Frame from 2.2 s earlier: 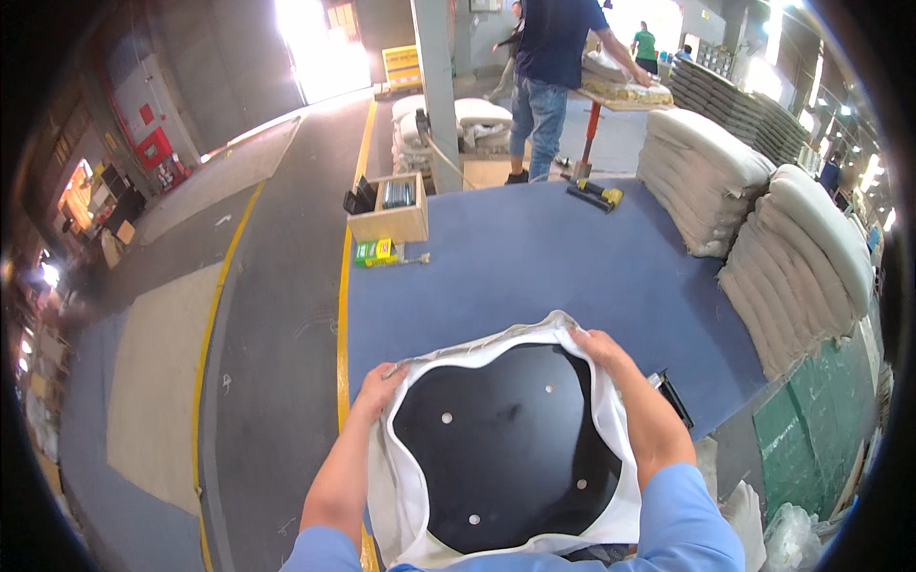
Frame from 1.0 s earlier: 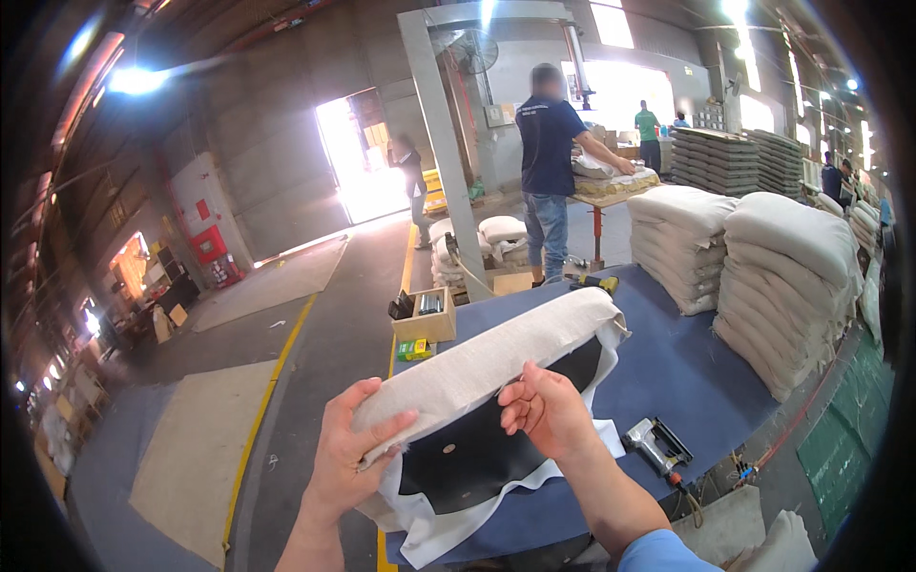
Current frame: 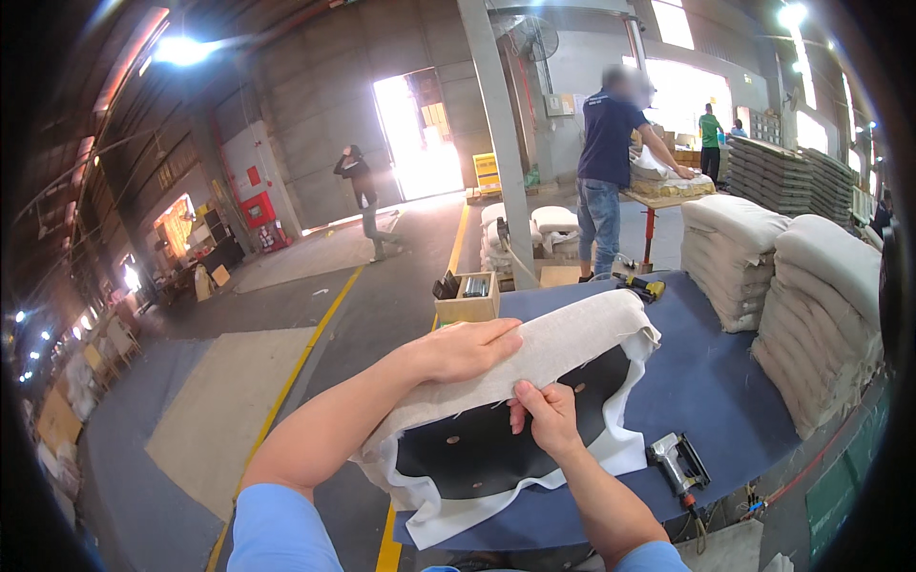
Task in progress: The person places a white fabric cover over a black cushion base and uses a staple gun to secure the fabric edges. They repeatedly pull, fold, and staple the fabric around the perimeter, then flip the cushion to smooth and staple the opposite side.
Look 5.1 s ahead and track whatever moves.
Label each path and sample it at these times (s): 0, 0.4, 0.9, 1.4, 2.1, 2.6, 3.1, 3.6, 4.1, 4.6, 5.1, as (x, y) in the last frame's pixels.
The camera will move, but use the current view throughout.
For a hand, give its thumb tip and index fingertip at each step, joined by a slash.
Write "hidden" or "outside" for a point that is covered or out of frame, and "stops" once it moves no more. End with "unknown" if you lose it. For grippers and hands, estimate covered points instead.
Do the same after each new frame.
seat cushion with black base and white fabric cover: (504, 418) (507, 418) (508, 414) (518, 405) (490, 415) (488, 417) (485, 413) (477, 403) (460, 406) (596, 497) (599, 500)
silver and black pneumatic staple gun: (676, 465) (676, 465) (676, 465) (680, 468) (679, 423) (550, 396) (539, 393) (656, 435) (658, 476) (649, 476) (638, 476)
left hand: (520, 341)/(515, 325) (510, 369)/(506, 324) (515, 367)/(507, 330) (486, 363)/(483, 327) (486, 362)/(480, 323) (493, 369)/(489, 327) (486, 368)/(486, 326) (435, 375)/(431, 330) (402, 378)/(390, 341) (590, 468)/(592, 443) (528, 460)/(520, 471)
right hand: (520, 383)/(510, 407) (509, 384)/(502, 411) (512, 385)/(505, 412) (634, 433)/(638, 426) (666, 424)/(673, 403) (517, 417)/(533, 363) (506, 413)/(525, 358) (643, 452)/(656, 413) (639, 474)/(648, 441) (729, 412)/(683, 420) (707, 476)/(705, 464)

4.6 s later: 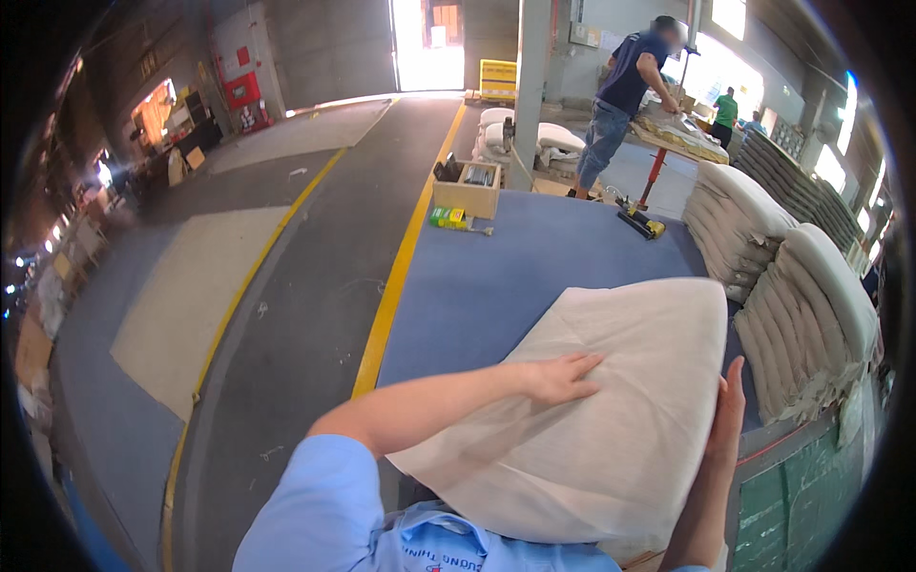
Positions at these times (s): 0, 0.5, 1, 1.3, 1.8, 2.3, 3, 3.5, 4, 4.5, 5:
seat cushion with black base and white fabric cover: (594, 415) (584, 420) (472, 349) (462, 365) (464, 358) (472, 363) (450, 365) (451, 370) (455, 370) (450, 357) (466, 373)
left hand: (593, 382)/(590, 357) (518, 364)/(502, 376) (392, 339)/(390, 352) (387, 369)/(391, 380) (363, 347)/(371, 354) (384, 359)/(386, 360) (350, 359)/(357, 361) (355, 352)/(360, 365) (360, 356)/(364, 376) (374, 365)/(391, 378) (371, 370)/(385, 377)
right hand: (735, 358)/(689, 353) (693, 419)/(687, 408) (583, 316)/(588, 312) (539, 365)/(556, 336) (410, 470)/(380, 441) (573, 337)/(585, 340) (411, 468)/(376, 440) (408, 466)/(374, 444) (522, 361)/(526, 317) (420, 378)/(428, 331) (362, 367)/(362, 342)

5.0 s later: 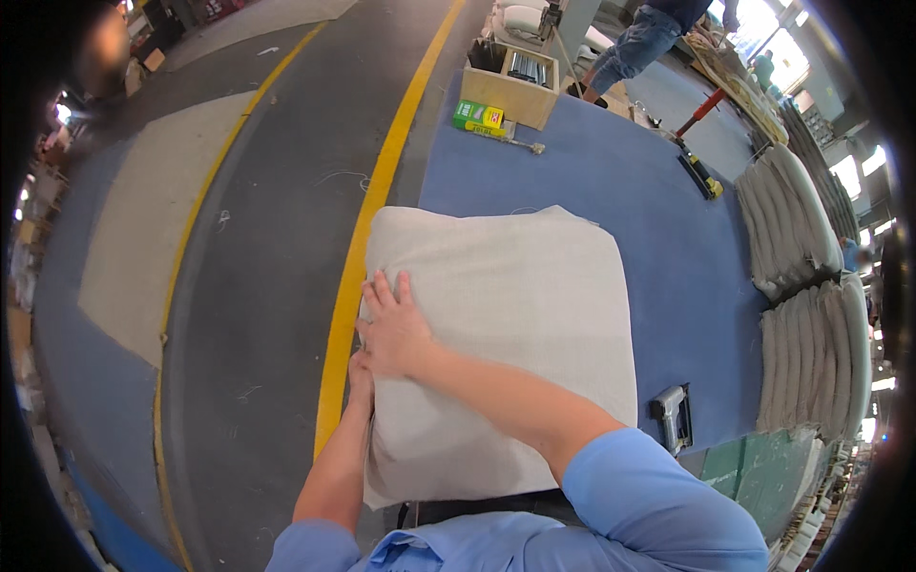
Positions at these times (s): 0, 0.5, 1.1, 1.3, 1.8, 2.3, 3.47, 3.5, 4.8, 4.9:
left hand: (367, 334)/(383, 337) (371, 329)/(385, 334) (370, 331)/(382, 336) (355, 328)/(372, 331) (346, 337)/(360, 341) (345, 328)/(344, 337) (355, 333)/(362, 348) (357, 331)/(364, 347) (363, 327)/(376, 342) (359, 333)/(373, 345)
right hand: (362, 357)/(357, 313) (552, 420)/(567, 355) (380, 429)/(375, 365) (380, 423)/(377, 360) (380, 425)/(374, 361) (376, 424)/(366, 367) (363, 308)/(379, 283) (363, 305)/(374, 280) (548, 384)/(556, 329) (522, 432)/(530, 368)

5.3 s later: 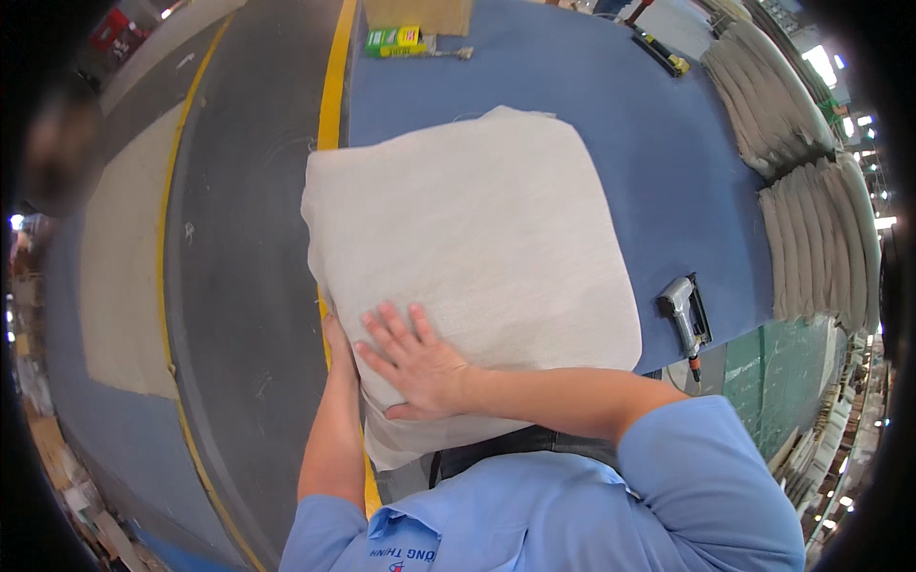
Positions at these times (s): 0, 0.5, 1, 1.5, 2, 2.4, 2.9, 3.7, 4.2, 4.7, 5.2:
seat cushion with black base and white fabric cover: (469, 275) (468, 277) (465, 275) (464, 267) (381, 224) (600, 232) (511, 243) (502, 247) (516, 236) (505, 240) (509, 246)
silver and black pneumatic staple gun: (684, 315) (684, 315) (684, 315) (684, 315) (684, 315) (684, 315) (684, 315) (684, 315) (687, 299) (686, 298) (656, 423)
left hand: (332, 296)/(352, 295) (335, 287)/(359, 292) (329, 288)/(346, 283) (342, 290)/(363, 282) (227, 285)/(252, 258) (619, 468)/(613, 444) (554, 371)/(550, 367) (541, 382)/(522, 371) (547, 370)/(531, 367) stops
right hand: (390, 412)/(363, 342) (462, 314)/(465, 243) (352, 324)/(338, 270) (589, 208)/(593, 228) (600, 189)/(571, 190) (585, 189)/(536, 165) (576, 426)/(567, 411) (553, 367)/(563, 353) (693, 313)/(699, 306) (690, 309)/(706, 291) (639, 444)/(643, 397)

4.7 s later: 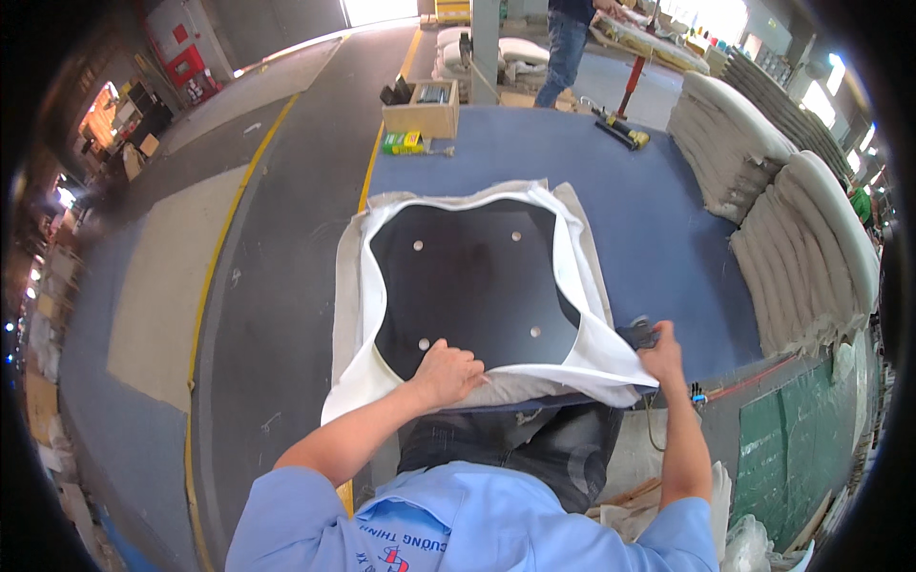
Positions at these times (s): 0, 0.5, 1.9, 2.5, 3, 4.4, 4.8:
seat cushion with black base and white fabric cover: (472, 293) (475, 298) (471, 296) (462, 304) (476, 305) (476, 313) (484, 304)
silver and black pneumatic staple gun: (643, 339) (583, 426) (683, 339) (638, 341) (655, 359) stops
left hand: (488, 380)/(472, 378) (488, 381)/(473, 381) (475, 388)/(468, 375) (330, 296)/(316, 289) (366, 281)/(358, 284) (535, 158)/(492, 175) (552, 257)/(511, 272)
right hand: (645, 346)/(660, 326) (557, 438)/(565, 398) (660, 347)/(688, 307) (636, 349)/(646, 316) (592, 294)/(604, 293) (639, 116)/(568, 144) (592, 125)/(557, 201)

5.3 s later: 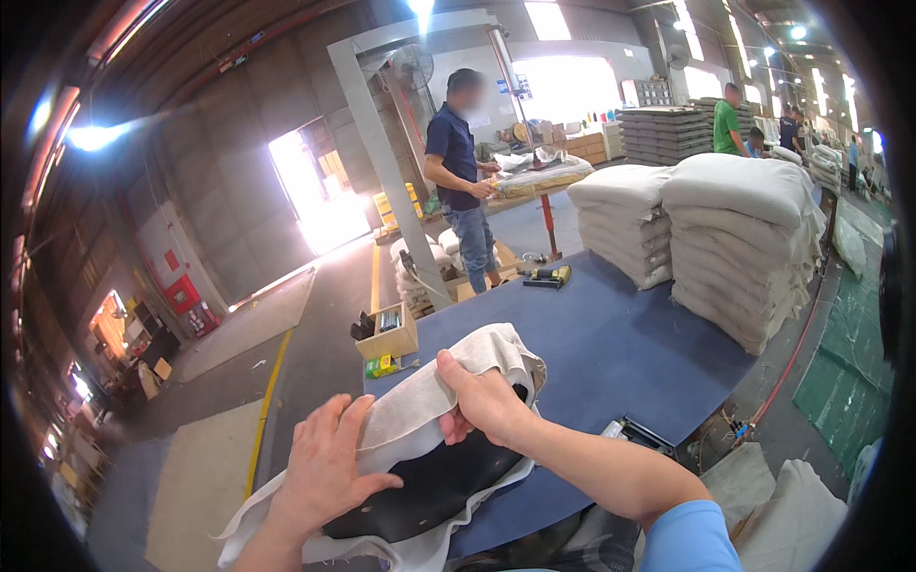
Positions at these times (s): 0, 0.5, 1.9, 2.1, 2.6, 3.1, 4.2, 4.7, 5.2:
seat cushion with black base and white fabric cover: (408, 458) (424, 462) (442, 438) (445, 429) (457, 408) (445, 420) (430, 394) (432, 395) (420, 405)
left hand: (394, 469)/(371, 402) (406, 482)/(381, 404) (467, 385)/(485, 349) (501, 350)/(507, 334) (497, 355)/(486, 286) (438, 288)/(473, 275) (428, 315)/(467, 331) (427, 339)/(443, 309) (414, 372)/(417, 324)
right hand: (443, 353)/(432, 403) (468, 338)/(449, 387) (476, 378)/(466, 394) (472, 394)/(460, 398) (453, 417)/(448, 404) (436, 398)/(433, 388) (424, 387)/(421, 380) (428, 387)/(424, 381) (464, 396)/(458, 390)

